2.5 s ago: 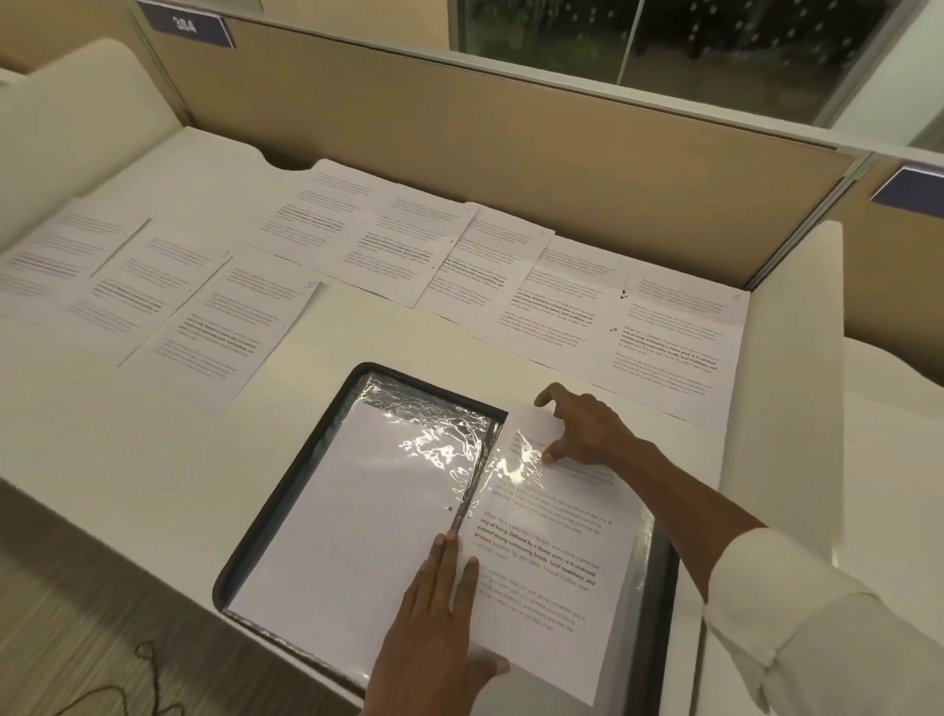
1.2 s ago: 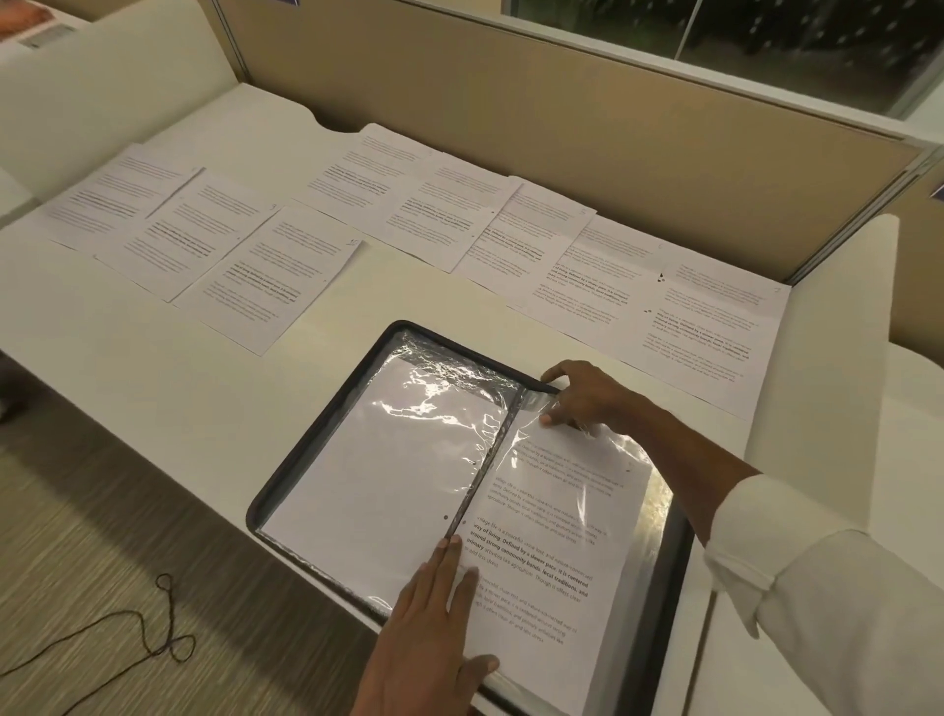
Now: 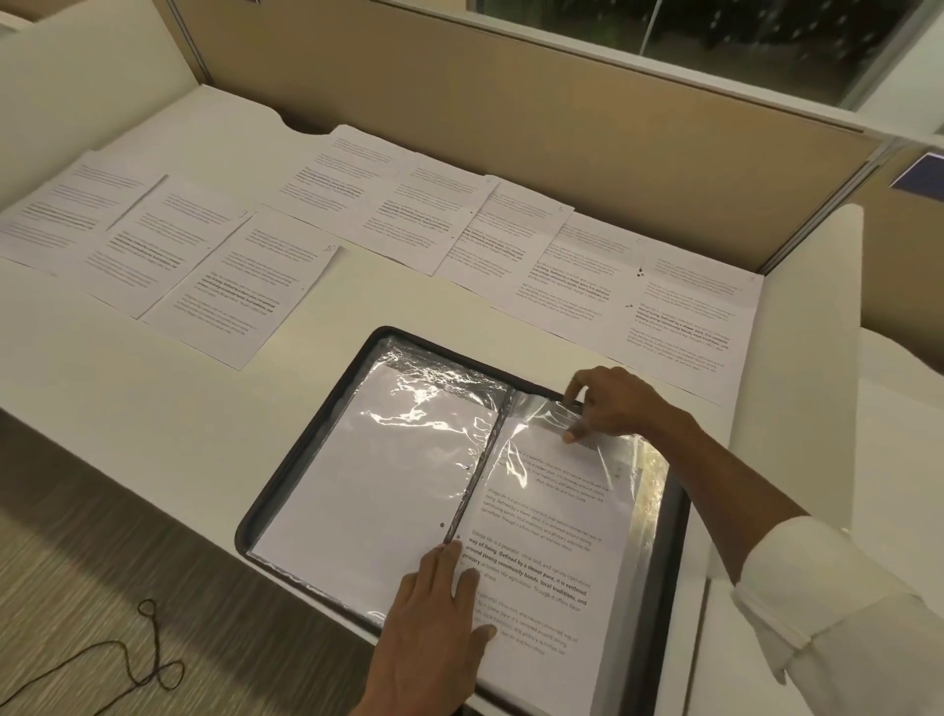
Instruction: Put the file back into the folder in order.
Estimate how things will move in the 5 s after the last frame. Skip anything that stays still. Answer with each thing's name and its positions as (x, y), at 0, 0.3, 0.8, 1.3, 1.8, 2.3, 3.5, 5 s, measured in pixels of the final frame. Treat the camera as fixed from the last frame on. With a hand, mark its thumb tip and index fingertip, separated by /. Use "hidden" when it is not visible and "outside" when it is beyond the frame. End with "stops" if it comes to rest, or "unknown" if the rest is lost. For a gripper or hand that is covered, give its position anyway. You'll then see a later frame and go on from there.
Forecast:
printed sheet numbered 2: (543, 568) (547, 567) (546, 550) (456, 491) (371, 477) (383, 489) (288, 397) (288, 397)
clear plastic sleeve: (549, 558) (548, 552) (542, 533) (444, 467) (356, 463) (375, 477) (293, 385) (293, 385)
left hand: (492, 671)/(472, 605) (497, 619)/(479, 576) (496, 570)/(478, 539) (465, 479)/(446, 508) (323, 481)/(309, 490) (326, 478)/(278, 488) (210, 385)/(185, 392) (271, 163)/(255, 170)
right hand: (556, 441)/(566, 403) (582, 434)/(607, 436) (596, 533)/(634, 509) (493, 525)/(473, 495) (311, 607)/(347, 519) (344, 605)/(361, 534) (246, 417)/(259, 409) (301, 194)/(333, 178)

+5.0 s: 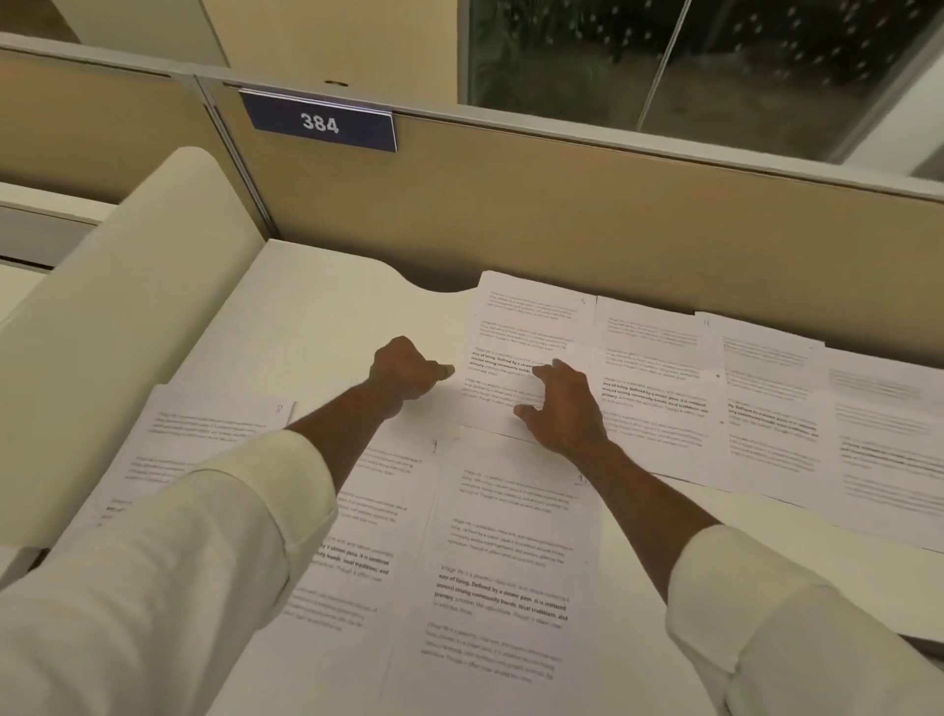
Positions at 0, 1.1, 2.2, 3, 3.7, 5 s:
printed sheet numbered 3: (524, 354) (524, 347) (642, 704) outside outside outside
left hand: (457, 367)/(421, 371) (494, 349)/(479, 347) (588, 671)/(584, 645) outside outside outside
right hand: (515, 405)/(538, 367) (547, 378)/(571, 361) outside/(748, 711) outside outside outside

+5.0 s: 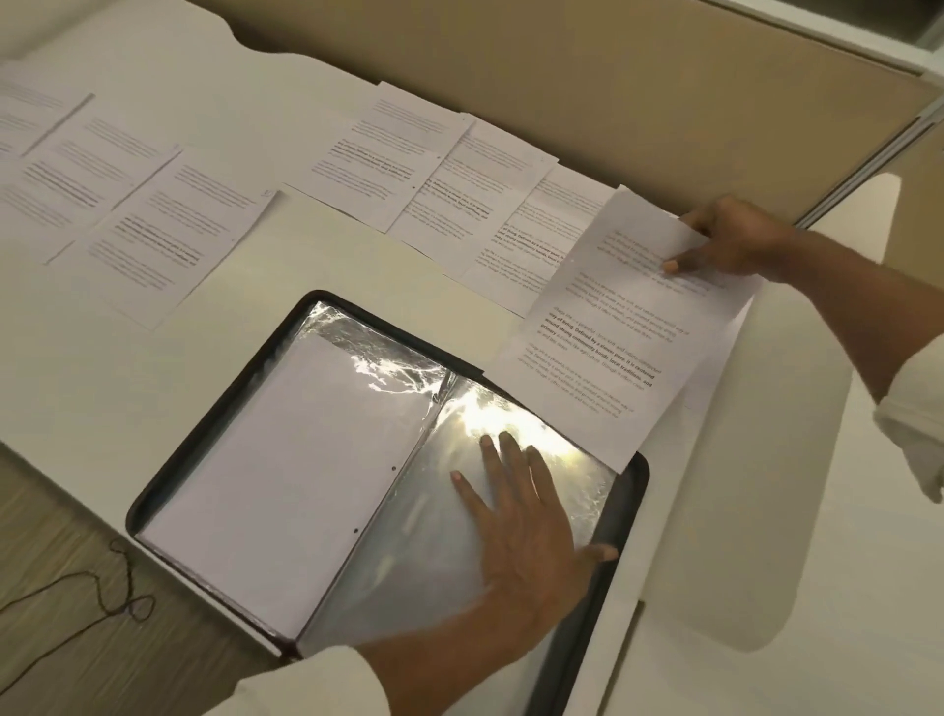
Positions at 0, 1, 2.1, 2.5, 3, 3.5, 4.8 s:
printed sheet numbered 3: (619, 325) (630, 297) (616, 297) (568, 326) (562, 340) (555, 351) (548, 352)
left hand: (614, 534)/(520, 444) (532, 481)/(525, 500) (568, 485)/(534, 506) (568, 491)/(541, 504) (560, 470)/(520, 478) (538, 504)/(497, 436) (528, 560)/(521, 469)
right hand: (667, 276)/(666, 260) (671, 253)/(664, 238) (652, 241)/(644, 230) (594, 266)/(586, 248) (586, 271)/(595, 260) (603, 294)/(619, 286) (595, 425)/(612, 411)

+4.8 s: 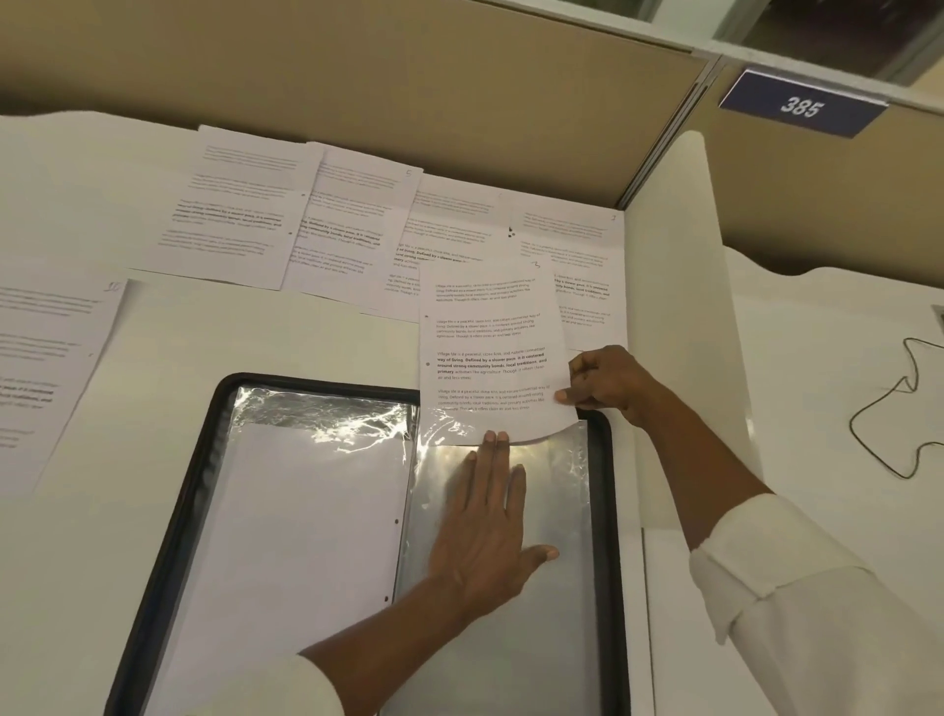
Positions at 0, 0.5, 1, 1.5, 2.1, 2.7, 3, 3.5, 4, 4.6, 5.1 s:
printed sheet numbered 3: (493, 354) (492, 349) (491, 341) (495, 345) (495, 348) (504, 356) (501, 358) (500, 392) (500, 437) (499, 439) (504, 460)
clear plastic sleeve: (499, 583) (496, 573) (502, 570) (505, 571) (505, 572) (496, 564) stops
left hand: (552, 543)/(510, 467) (614, 546)/(574, 452) (548, 448)/(526, 402) (556, 438)/(542, 421) (574, 435)/(566, 413) (475, 378)/(460, 369) (445, 343)/(427, 334) (458, 359)/(431, 351) (448, 391)/(428, 363) (438, 397)/(411, 366) (476, 520)/(431, 459)
right hand: (558, 403)/(564, 385) (556, 395)/(565, 380) (552, 393)/(561, 382) (554, 393)/(563, 383) (555, 395)/(564, 386) (561, 414)/(571, 395) (560, 414)/(569, 395) (557, 388)/(568, 374) (551, 356)/(567, 342) (528, 357)/(527, 341) (484, 369)/(491, 364)

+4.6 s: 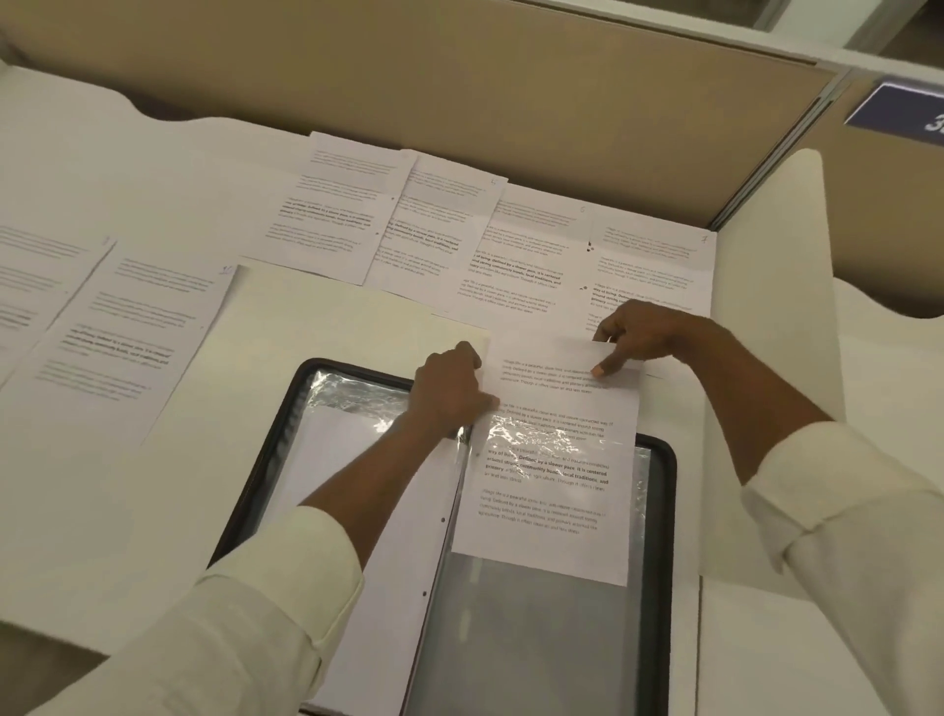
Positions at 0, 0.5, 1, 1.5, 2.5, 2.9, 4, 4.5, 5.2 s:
printed sheet numbered 3: (553, 455) (556, 477) (551, 496) (547, 526) (544, 570) (544, 603) (550, 628) (553, 619) (429, 567)
clear plastic sleeve: (534, 583) (530, 585) (534, 574) (537, 572) (537, 584) (540, 582) (543, 582) (546, 580) (424, 535)
left hand: (496, 404)/(474, 370) (520, 532)/(482, 464) (539, 696)/(474, 578) (534, 714)/(466, 615) outside/(464, 628) outside/(465, 632) (522, 694)/(471, 631) (528, 634)/(484, 616) (543, 697)/(432, 589)
right hand: (593, 375)/(595, 358) (546, 381)/(554, 378) (526, 394)/(540, 386) (531, 430)/(532, 420) (519, 470)/(520, 431) (523, 476)/(527, 451) (568, 440)/(593, 425) (588, 571)/(600, 534) (516, 708)/(424, 603)

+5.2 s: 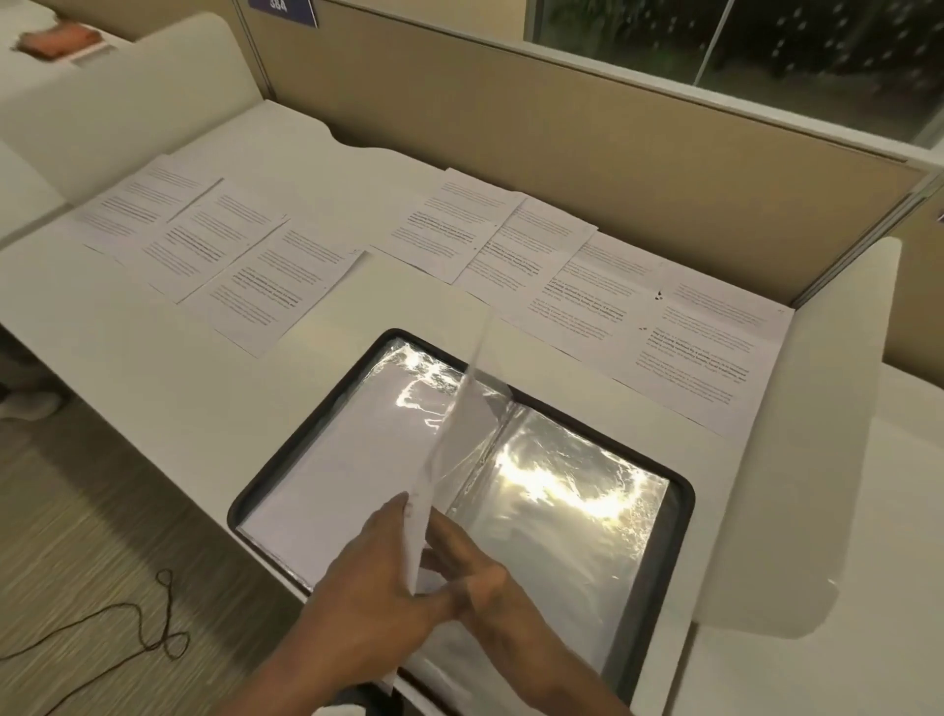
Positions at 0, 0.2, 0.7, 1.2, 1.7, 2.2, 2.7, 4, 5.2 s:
printed sheet numbered 3: (435, 495) (413, 501) (387, 495) (396, 493) (423, 479) stops
clear plastic sleeve: (440, 480) (424, 489) (402, 486) (406, 483) (428, 466) stops
printed sheet numbered 4: (450, 224) (450, 224) (450, 224) (450, 224) (450, 224) (450, 224) (446, 226) (438, 271) (448, 521)
left hand: (490, 573)/(432, 491) (361, 497)/(374, 503) (309, 484)/(281, 474) (308, 482)/(286, 453) (300, 408)/(271, 396) (367, 250)/(345, 251) (408, 207)/(390, 205) (384, 242)/(382, 245) (400, 482)/(409, 464)
right hand: (464, 549)/(423, 496) (398, 523)/(387, 476) (309, 543)/(362, 500) (334, 519)/(358, 492) (385, 432)/(393, 431) (409, 258)/(417, 258) (459, 225)/(492, 229) (441, 293)/(458, 290) (549, 504)/(580, 480)

